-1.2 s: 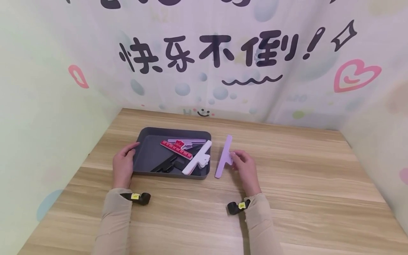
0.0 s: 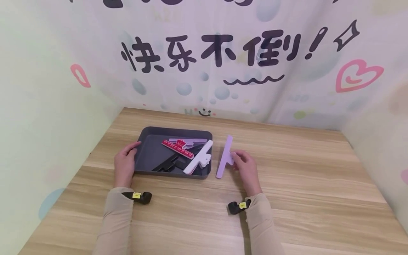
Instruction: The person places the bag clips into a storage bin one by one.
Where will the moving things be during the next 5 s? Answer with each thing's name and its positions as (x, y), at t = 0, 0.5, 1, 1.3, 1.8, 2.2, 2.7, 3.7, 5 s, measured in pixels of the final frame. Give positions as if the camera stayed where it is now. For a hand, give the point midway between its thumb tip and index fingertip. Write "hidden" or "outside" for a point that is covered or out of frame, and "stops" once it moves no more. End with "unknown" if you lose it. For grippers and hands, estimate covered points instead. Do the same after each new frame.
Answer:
long lavender bag clip: (226, 157) (226, 157) (226, 158) (226, 157) (226, 157) (222, 157) (214, 156) (205, 153) (187, 147)
white bag clip: (200, 157) (200, 157) (200, 157) (200, 157) (200, 157) (200, 157) (200, 157) (200, 157) (189, 152)
right hand: (231, 153) (231, 153) (231, 153) (231, 153) (232, 152) (228, 154) (220, 155) (212, 153) (192, 145)

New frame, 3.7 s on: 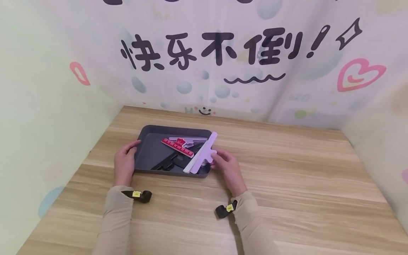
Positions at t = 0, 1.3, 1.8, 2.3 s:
long lavender bag clip: (205, 152) (187, 146) (172, 146) (164, 150)
white bag clip: (196, 157) (189, 151) (174, 151) (167, 154)
right hand: (212, 153) (192, 144) (177, 143) (167, 145)

